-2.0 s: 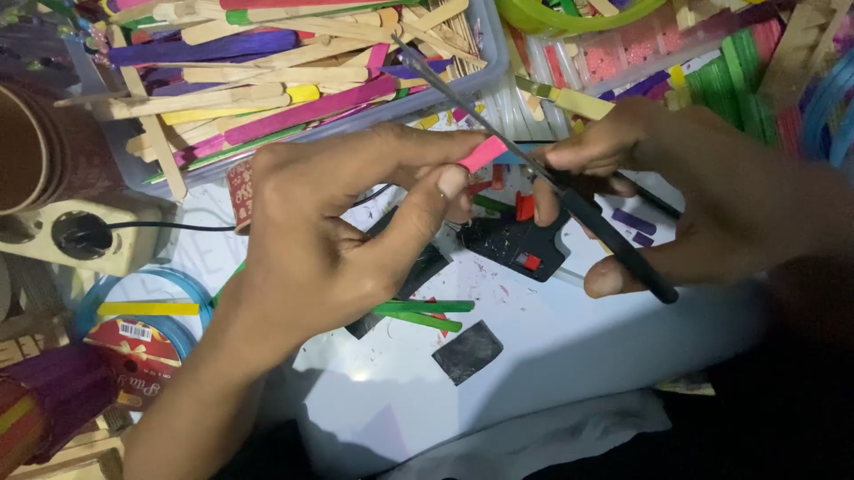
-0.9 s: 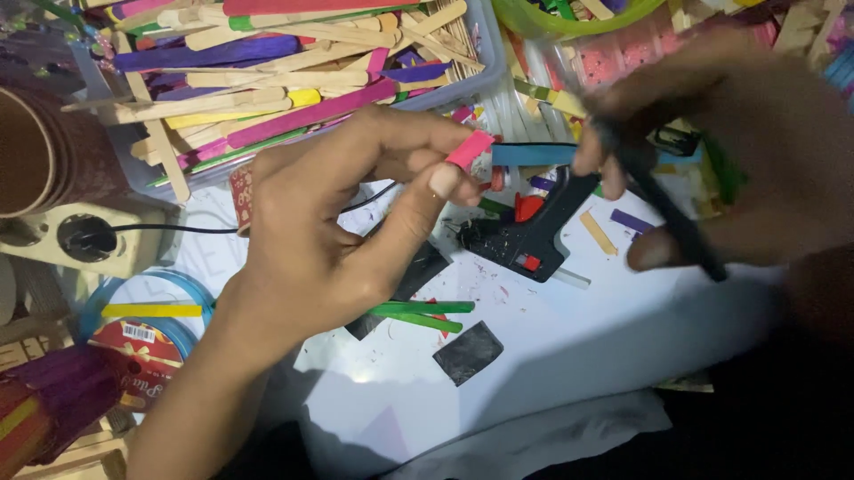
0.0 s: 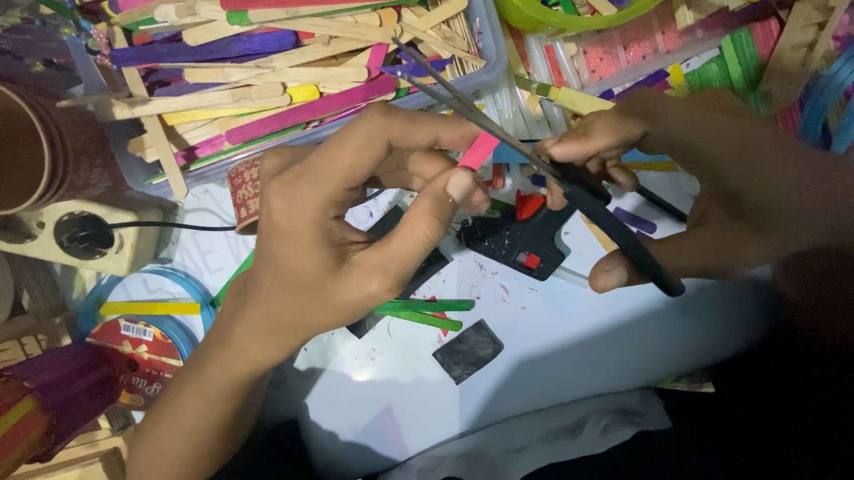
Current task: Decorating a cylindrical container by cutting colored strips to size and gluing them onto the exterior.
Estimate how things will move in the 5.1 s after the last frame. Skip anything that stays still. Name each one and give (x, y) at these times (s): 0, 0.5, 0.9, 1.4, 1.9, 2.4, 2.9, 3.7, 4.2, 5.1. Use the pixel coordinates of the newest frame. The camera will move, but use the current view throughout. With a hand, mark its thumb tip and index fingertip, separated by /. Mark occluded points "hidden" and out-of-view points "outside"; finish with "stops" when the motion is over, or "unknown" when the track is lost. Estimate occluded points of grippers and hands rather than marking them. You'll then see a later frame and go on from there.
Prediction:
pink craft stick piece: (479, 151) (479, 149) (478, 149) (474, 147) (473, 148) (480, 147) (456, 147) (511, 185) (615, 151) (592, 177)
black-handled scissors: (555, 173) (555, 173) (556, 171) (554, 171) (554, 171) (579, 139) (650, 98) (599, 85) (627, 93) (627, 93)
small black sandpaper piece: (467, 351) (467, 351) (467, 351) (467, 351) (467, 351) (467, 351) (467, 351) (467, 351) (467, 351) (451, 306)
dark green craft stick: (424, 305) (424, 305) (424, 305) (424, 305) (424, 305) (424, 305) (424, 305) (424, 305) (422, 277) (419, 257)
light green craft stick: (424, 319) (424, 319) (424, 319) (424, 319) (424, 319) (424, 319) (424, 319) (424, 319) (397, 301) (377, 289)
left hand: (464, 176)/(469, 138) (464, 176)/(468, 139) (462, 176)/(472, 143) (457, 168)/(469, 144) (450, 170)/(467, 145) (461, 171)/(477, 136) (452, 172)/(457, 113) (470, 191)/(461, 187) (462, 315)/(451, 288) (460, 340)/(481, 334)
right hand: (610, 284)/(546, 140) (611, 280)/(550, 142) (608, 281)/(543, 137) (609, 283)/(553, 142) (610, 277)/(554, 145) (602, 243)/(580, 126) (675, 194)/(693, 126) (572, 199)/(585, 125) (603, 152)/(611, 129) (557, 185)/(575, 165)

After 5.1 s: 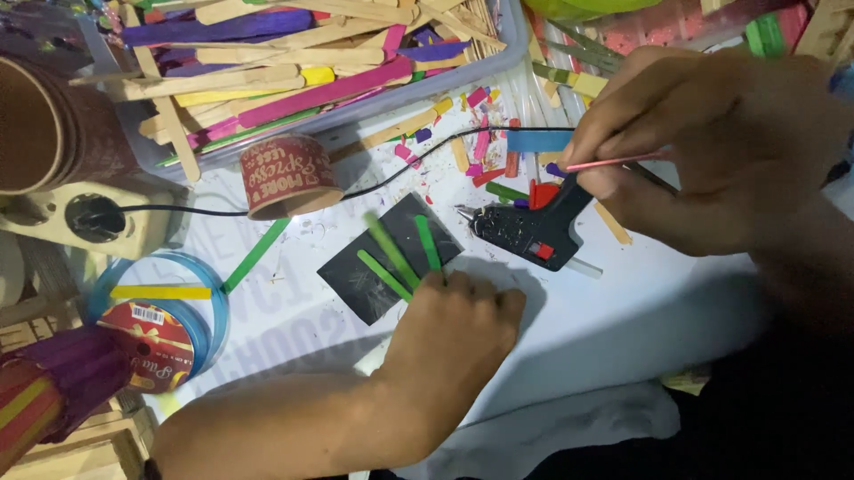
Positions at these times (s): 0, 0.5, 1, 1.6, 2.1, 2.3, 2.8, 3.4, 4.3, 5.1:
pink craft stick piece: (614, 163) (547, 230) (563, 216) hidden hidden hidden hidden hidden hidden hidden
small black sandpaper piece: (466, 295) (460, 272) (471, 198) (459, 182) (449, 194) (450, 192) (453, 189) (452, 182) stops
black hot glue gun: (530, 231) (530, 231) (544, 264) (541, 250) stops
dark green craft stick: (428, 245) (414, 272) (394, 311) stops
light green craft stick: (386, 276) (415, 317) stops
light green craft stick: (391, 249) (399, 275) (409, 307) stops
left hand: (468, 328)/(489, 323) (406, 282)/(443, 250) (412, 203)/(457, 166) (410, 180)/(438, 159) (415, 175)/(429, 181) (411, 174)/(423, 180) (414, 167)/(423, 174) (415, 166)/(424, 175) (411, 165)/(423, 174) (400, 171)/(419, 180)
right hand: (576, 171)/(597, 150) (549, 246)/(539, 224) (553, 228)/(549, 214) (486, 187)/(491, 177) (454, 183)/(465, 185) (455, 171)/(487, 184) (470, 148)/(499, 182) (466, 156)/(500, 186) (462, 147)/(485, 143) (465, 165)/(492, 195)

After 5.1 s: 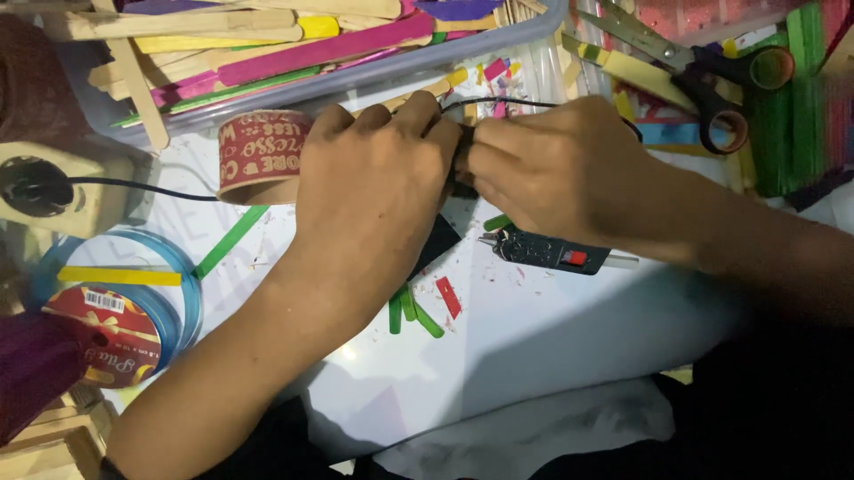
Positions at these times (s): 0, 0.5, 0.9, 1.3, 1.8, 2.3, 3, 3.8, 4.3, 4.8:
pink craft stick piece: hidden (527, 90) (541, 100) (456, 68) outside (544, 77) (569, 122) (624, 190) hidden hidden
small black sandpaper piece: (463, 163) (468, 162) (476, 158) (489, 151) stops
black hot glue gun: (552, 249) (552, 249) (552, 249) (552, 249) (550, 249) (733, 169) (772, 86) (693, 110) (588, 207) (685, 186)
left hand: (403, 149)/(425, 161) (418, 147)/(430, 162) (551, 136)/(495, 143) (454, 64)/(420, 59) (428, 30)/outside (538, 117)/(535, 85) (562, 121)/(563, 103) (572, 166)/(584, 167) unknown
right hand: (479, 147)/(507, 182) (560, 44)/(552, 98) (568, 78)/(546, 95) (580, 191)/(531, 176) (607, 232)/(545, 208) (679, 177)/(677, 128) (725, 156)/(638, 92) (628, 189)/(589, 135) (568, 238)/(562, 165) (631, 216)/(628, 199)

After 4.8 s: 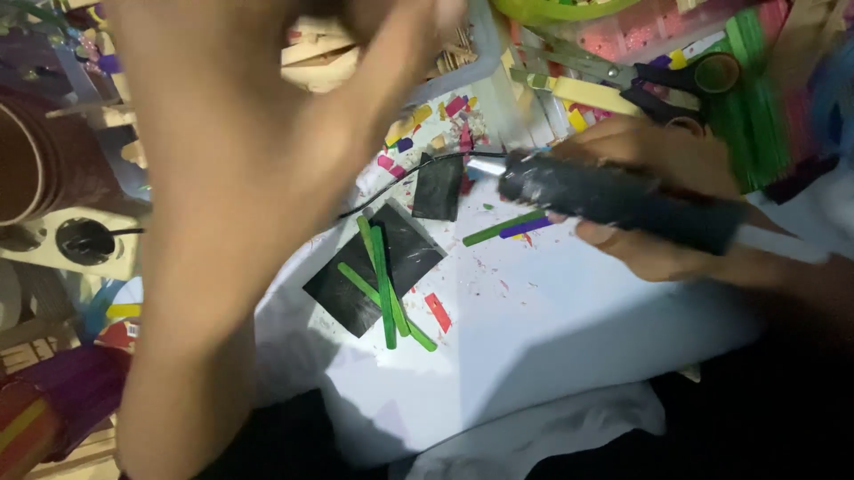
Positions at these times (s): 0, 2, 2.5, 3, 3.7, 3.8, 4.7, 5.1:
pink craft stick piece: hidden (473, 169) (471, 166) (452, 157) (421, 160) (471, 186) (568, 161) (548, 189)
black hot glue gun: (617, 200) (648, 200) (647, 202) (642, 185) (506, 270) stops
red printed paper cup: (265, 201) (265, 201) (265, 201) (265, 201) (265, 201) (265, 201) (308, 218) (339, 242)
left hand: (446, 46)/(411, 40) (479, 199)/(468, 180) (476, 195)/(468, 176) (453, 191)/(443, 168) (430, 187)/(414, 176) (474, 215)/(460, 198) (253, 187)/(281, 183) (342, 196)/(311, 139)
right hand: (563, 232)/(575, 214) (661, 221)/(677, 162) (781, 201)/(742, 204) (593, 224)/(615, 193) (530, 281)/(498, 235) (525, 263)/(510, 210) (562, 180)/(577, 162) (537, 189)/(553, 167)

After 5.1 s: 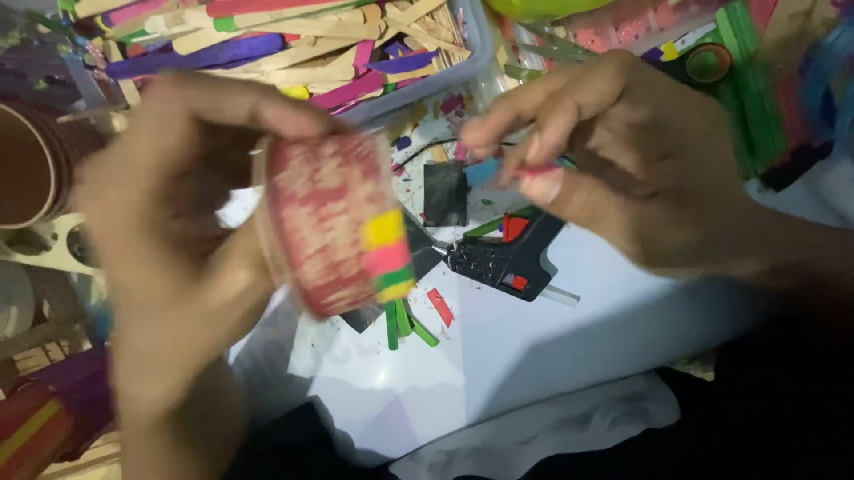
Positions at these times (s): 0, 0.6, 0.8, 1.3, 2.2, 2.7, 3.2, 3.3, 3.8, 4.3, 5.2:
pink craft stick piece: (536, 172) (515, 164) (511, 155) (524, 145) (516, 147) (492, 126) (484, 135) (484, 134) (482, 141) stops
red printed paper cup: (334, 220) (364, 170) (380, 166) (401, 128) (432, 140) (417, 155) (412, 150) (412, 151) (409, 147) (408, 144) (416, 139)
left hand: (336, 180)/(306, 128) (358, 119)/(293, 126) (368, 123)/(316, 126) (378, 154)/(304, 87) (459, 203)/(445, 185) (460, 202)/(444, 163) (460, 201)/(441, 159) (461, 204)/(442, 161) (462, 203)/(435, 161) (460, 201)/(436, 171) (455, 192)/(441, 166)
right hand: (526, 173)/(539, 149) (501, 166)/(513, 139) (505, 161)/(512, 134) (522, 147)/(533, 120) (518, 151)/(553, 135) (521, 135)/(513, 108) (517, 141)/(508, 125) (517, 138)/(511, 125) (520, 137)/(511, 136) (521, 134)/(510, 146) (513, 129)/(493, 151)

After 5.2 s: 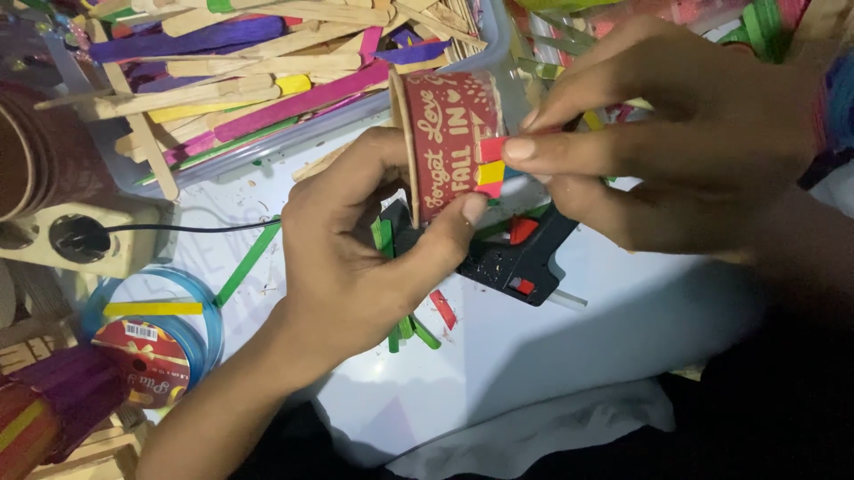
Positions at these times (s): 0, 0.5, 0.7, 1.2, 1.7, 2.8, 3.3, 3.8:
red printed paper cup: (447, 144) (447, 138) (444, 132) (447, 135) (444, 143) (455, 137) (443, 138) (433, 134)
left hand: (475, 196)/(460, 167) (474, 189)/(463, 156) (468, 186)/(462, 151) (466, 180)/(455, 148) (460, 165)/(473, 135) (472, 173)/(482, 158) (465, 162)/(434, 163) (430, 133)/(425, 132)
right hand: (539, 128)/(516, 151) (539, 136)/(518, 153) (520, 142)/(514, 153) (501, 163)/(509, 137) (497, 163)/(515, 134) (499, 163)/(527, 148) (506, 150)/(503, 130) (501, 160)/(504, 119)

